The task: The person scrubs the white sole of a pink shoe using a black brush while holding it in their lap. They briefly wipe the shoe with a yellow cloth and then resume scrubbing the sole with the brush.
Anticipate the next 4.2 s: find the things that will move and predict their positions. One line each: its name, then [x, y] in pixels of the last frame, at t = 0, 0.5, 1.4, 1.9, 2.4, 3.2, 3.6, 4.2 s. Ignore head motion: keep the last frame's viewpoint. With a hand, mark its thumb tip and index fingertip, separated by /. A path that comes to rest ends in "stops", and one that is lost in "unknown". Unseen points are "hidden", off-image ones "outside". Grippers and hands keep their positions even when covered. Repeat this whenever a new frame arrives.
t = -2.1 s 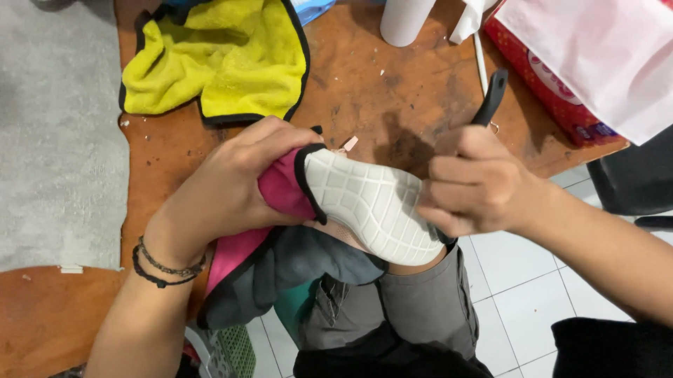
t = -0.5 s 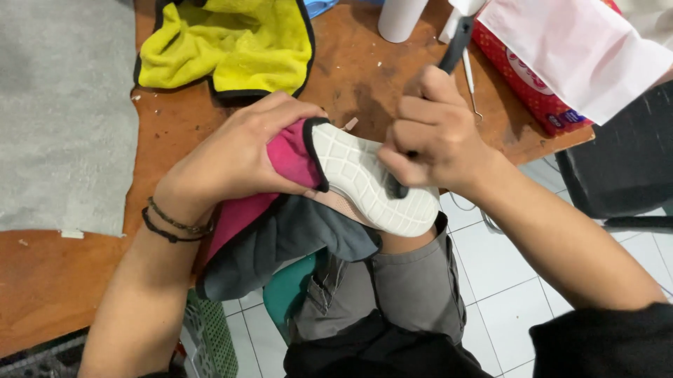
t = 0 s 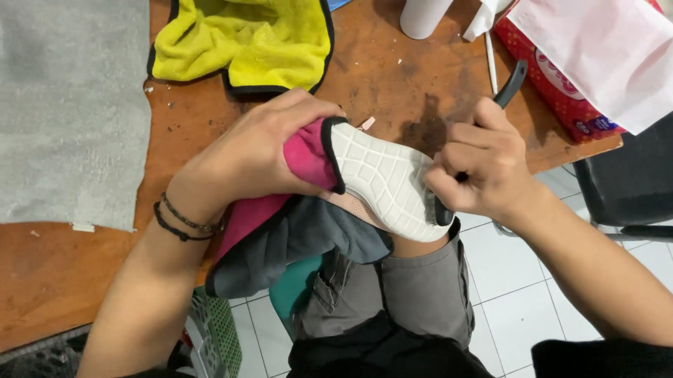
black brush: [475, 142] [494, 106] [492, 120] [480, 103] [488, 107] [472, 105] [473, 123] [488, 168]
right hand: [442, 145]/[462, 170] [450, 111]/[463, 139] [444, 121]/[460, 153] [445, 102]/[464, 137] [450, 101]/[477, 145] [438, 113]/[462, 146] [429, 134]/[452, 166] [421, 179]/[461, 199]

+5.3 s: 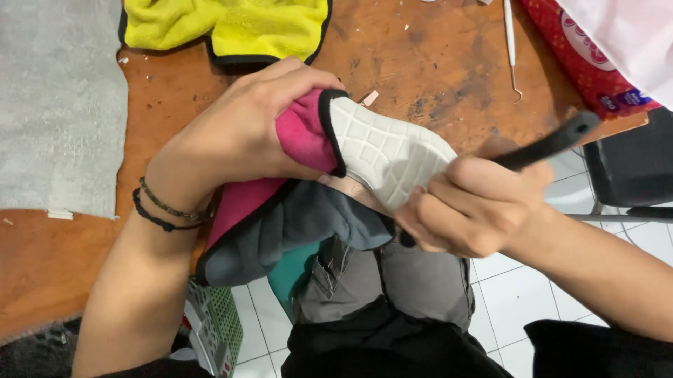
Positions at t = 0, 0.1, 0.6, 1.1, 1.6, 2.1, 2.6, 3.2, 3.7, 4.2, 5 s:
black brush: [489, 176] [518, 190] [510, 155] [478, 103] [490, 104] [510, 111] [513, 137] [483, 95] [499, 91] [519, 98] [514, 102]
right hand: [419, 197]/[457, 223] [434, 208]/[462, 214] [427, 181]/[472, 199] [428, 120]/[452, 153] [435, 119]/[462, 150] [458, 118]/[479, 154] [449, 148]/[484, 177] [439, 114]/[457, 147] [444, 106]/[467, 139] [469, 111]/[492, 138] [472, 114]/[496, 139]

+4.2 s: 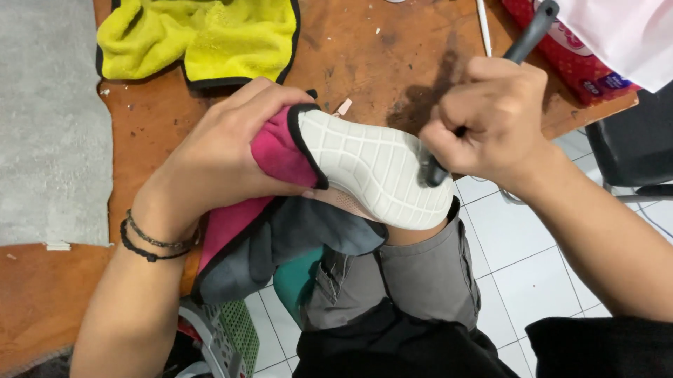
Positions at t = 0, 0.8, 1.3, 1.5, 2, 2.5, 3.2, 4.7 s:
black brush: [489, 94] [485, 98] [481, 97] [433, 75] [471, 91] [481, 121] [463, 122] [452, 146]
right hand: [442, 111]/[467, 136] [445, 114]/[471, 137] [434, 113]/[459, 137] [401, 100]/[424, 120] [425, 109]/[455, 136] [433, 132]/[457, 162] [410, 139]/[440, 170] [392, 166]/[434, 189]

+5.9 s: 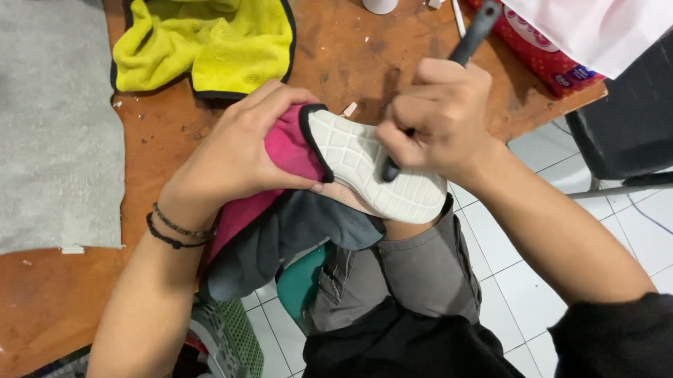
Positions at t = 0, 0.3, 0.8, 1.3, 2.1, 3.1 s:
black brush: [437, 92] [475, 118] [465, 79] [433, 60] [470, 107] [510, 73]
right hand: [402, 115]/[427, 140] [424, 128]/[448, 155] [426, 93]/[453, 119] [404, 79]/[434, 101] [420, 117]/[446, 146] [481, 56]/[483, 86]

